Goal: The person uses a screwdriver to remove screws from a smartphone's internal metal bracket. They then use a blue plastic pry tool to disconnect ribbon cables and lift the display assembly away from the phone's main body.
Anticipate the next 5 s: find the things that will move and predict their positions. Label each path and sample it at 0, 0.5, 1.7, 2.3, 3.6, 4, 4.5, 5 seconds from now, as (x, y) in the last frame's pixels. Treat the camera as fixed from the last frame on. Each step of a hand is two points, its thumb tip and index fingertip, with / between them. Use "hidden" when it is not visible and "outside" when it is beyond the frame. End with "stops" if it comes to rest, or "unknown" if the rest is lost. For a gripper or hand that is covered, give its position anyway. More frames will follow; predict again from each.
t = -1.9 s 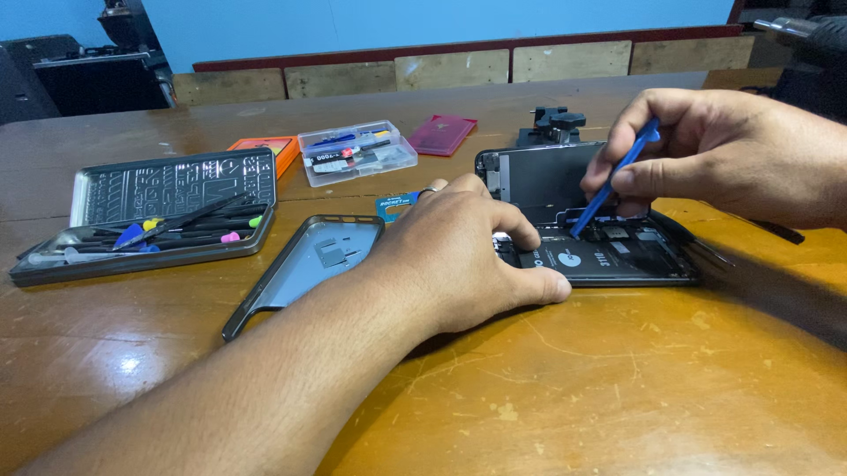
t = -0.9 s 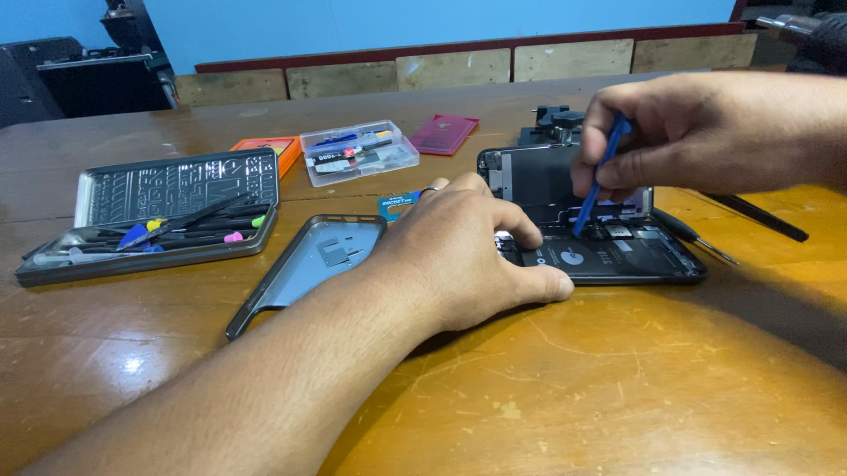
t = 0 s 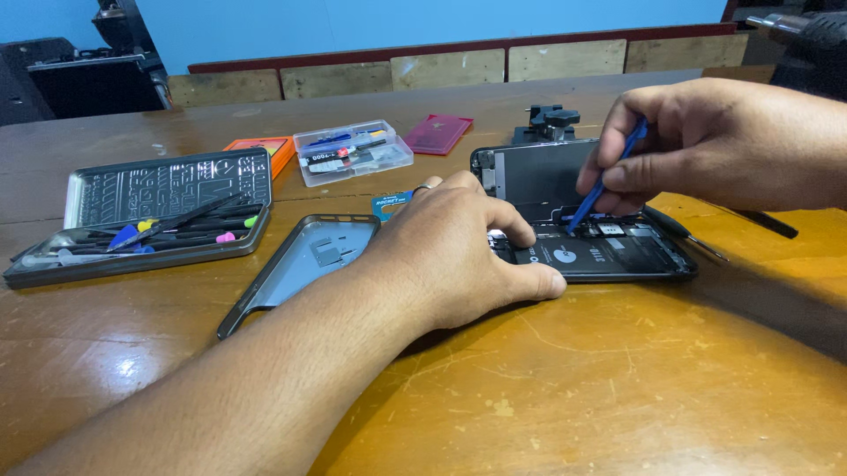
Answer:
light blue plastic pry tool: (606, 177) (586, 177) (619, 179) (617, 181) (625, 170) (636, 177) (635, 180) (648, 97)
right hand: (611, 168)/(608, 161) (587, 178)/(583, 173) (639, 169)/(635, 167) (632, 171)/(631, 174) (630, 157)/(628, 154) (652, 163)/(646, 163) (657, 168)/(649, 168) (674, 78)/(663, 70)

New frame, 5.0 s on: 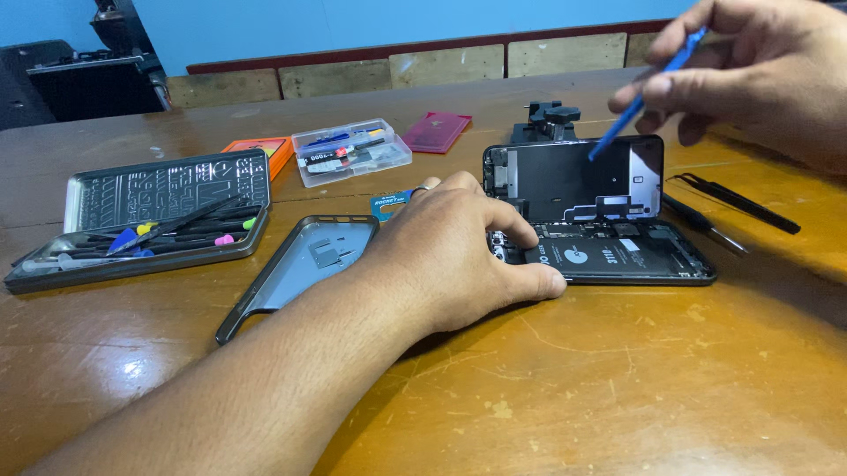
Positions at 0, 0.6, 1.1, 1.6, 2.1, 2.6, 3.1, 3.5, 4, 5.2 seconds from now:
light blue plastic pry tool: (646, 95) (483, 127) (447, 131) (439, 145) (444, 157) (439, 156) (423, 130) (426, 123) (458, 120) (388, 148)
dark blue plastic pry tool: (328, 138) (328, 138) (328, 138) (328, 138) (328, 138) (328, 138) (328, 138) (321, 118) (386, 41) (526, 115)
left hand: (566, 298)/(526, 260) (527, 237)/(488, 230) (417, 164)/(405, 178) (401, 185)/(402, 173) (409, 184)/(413, 179) (361, 156)/(361, 155) (291, 146)/(273, 141) (301, 143)/(282, 129) (371, 85)/(370, 103) (394, 139)/(398, 157)
right hand: (672, 76)/(661, 68) (502, 126)/(492, 122) (511, 83)/(483, 104) (505, 120)/(492, 126) (505, 151)/(497, 142) (498, 150)/(490, 144) (469, 136)/(461, 138) (464, 132)/(456, 132) (497, 133)/(497, 140) (537, 109)/(540, 74)

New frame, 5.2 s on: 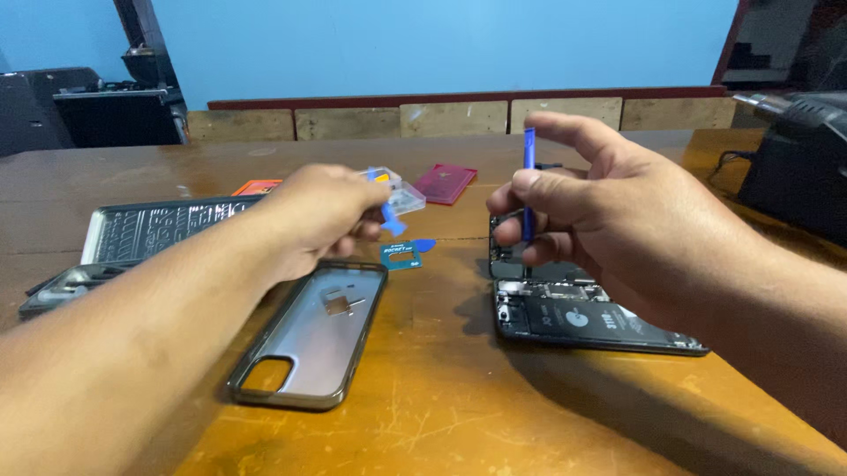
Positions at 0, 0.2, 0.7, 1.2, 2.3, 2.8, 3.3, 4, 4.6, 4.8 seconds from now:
light blue plastic pry tool: (384, 206) (349, 217) (341, 198) stops
dark blue plastic pry tool: (528, 185) (526, 203) (543, 225) (585, 224) (621, 254) (619, 259) (618, 262) (594, 264) stops
left hand: (388, 190)/(392, 207) (357, 208)/(350, 223) (366, 122)/(363, 124) (539, 168)/(533, 181) (564, 334)/(546, 337) (591, 347)/(562, 339) (597, 365)/(567, 344) stops
right hand: (537, 174)/(538, 136) (530, 183)/(526, 146) (542, 210)/(530, 179) (574, 201)/(553, 204) (623, 237)/(620, 254) (619, 241)/(617, 259) (616, 245)/(617, 262) (584, 264)/(590, 266) (596, 259)/(598, 260) (593, 258)/(592, 259)

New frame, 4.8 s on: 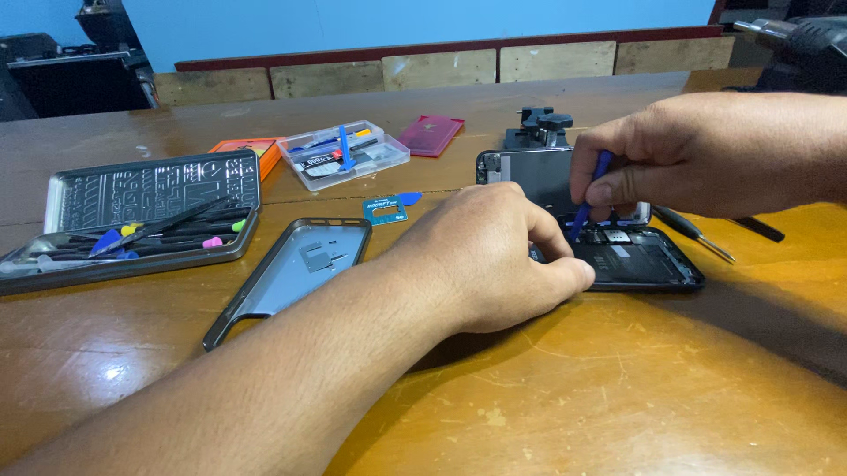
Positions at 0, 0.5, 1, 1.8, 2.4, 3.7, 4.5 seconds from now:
dark blue plastic pry tool: (590, 196) (584, 195) (594, 190) (596, 195) (572, 197) (624, 138) (604, 188)
right hand: (589, 195)/(588, 198) (585, 201)/(590, 202) (582, 197)/(587, 196) (596, 194)/(598, 198) (569, 194)/(585, 203) (623, 124)/(620, 141) (601, 187)/(608, 188)

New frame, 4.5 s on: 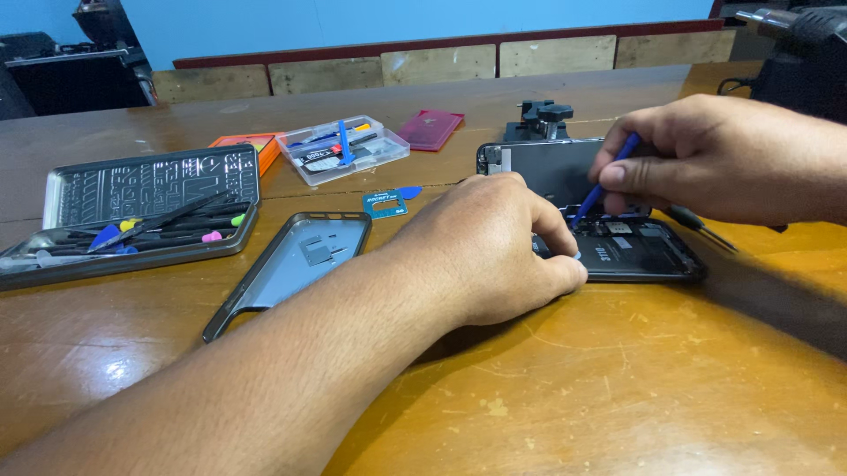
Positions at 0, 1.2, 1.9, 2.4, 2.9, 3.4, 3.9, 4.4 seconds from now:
dark blue plastic pry tool: (603, 180) (599, 175) (609, 178) (608, 181) (594, 183) (603, 161) (630, 161) (630, 158)
left hand: (582, 284)/(565, 261) (585, 285)/(566, 263) (583, 288)/(563, 267) (583, 286)/(567, 260) (589, 288)/(571, 267) (582, 288)/(572, 268) (630, 275)/(595, 243) (607, 288)/(576, 241)
right hand: (601, 179)/(608, 180) (599, 171)/(603, 176) (613, 177)/(613, 180) (605, 178)/(610, 182) (591, 192)/(592, 191) (606, 158)/(602, 162) (640, 157)/(629, 161) (633, 154)/(630, 157)

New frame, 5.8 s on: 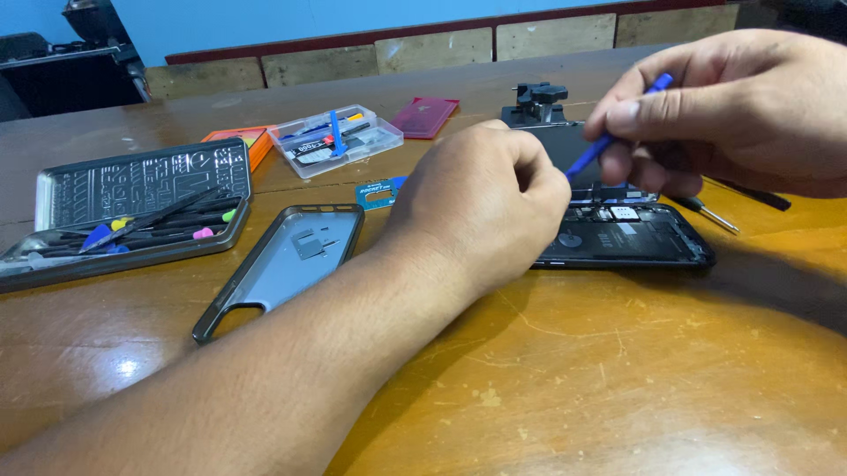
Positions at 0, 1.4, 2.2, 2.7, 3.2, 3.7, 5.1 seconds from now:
dark blue plastic pry tool: (617, 128) (666, 79) (688, 108) (681, 108) (675, 108) (635, 66) (615, 163)
left hand: (545, 179)/(530, 202) (583, 267)/(537, 231) (585, 269)/(540, 231) (586, 267)/(540, 226) (586, 259)/(534, 228) (586, 261)/(534, 226) (605, 240)/(552, 198)
right hand: (626, 108)/(607, 135) (701, 80)/(681, 80) (661, 121)/(643, 121) (654, 125)/(630, 123) (640, 131)/(628, 115) (656, 89)/(635, 96) (624, 158)/(606, 164)

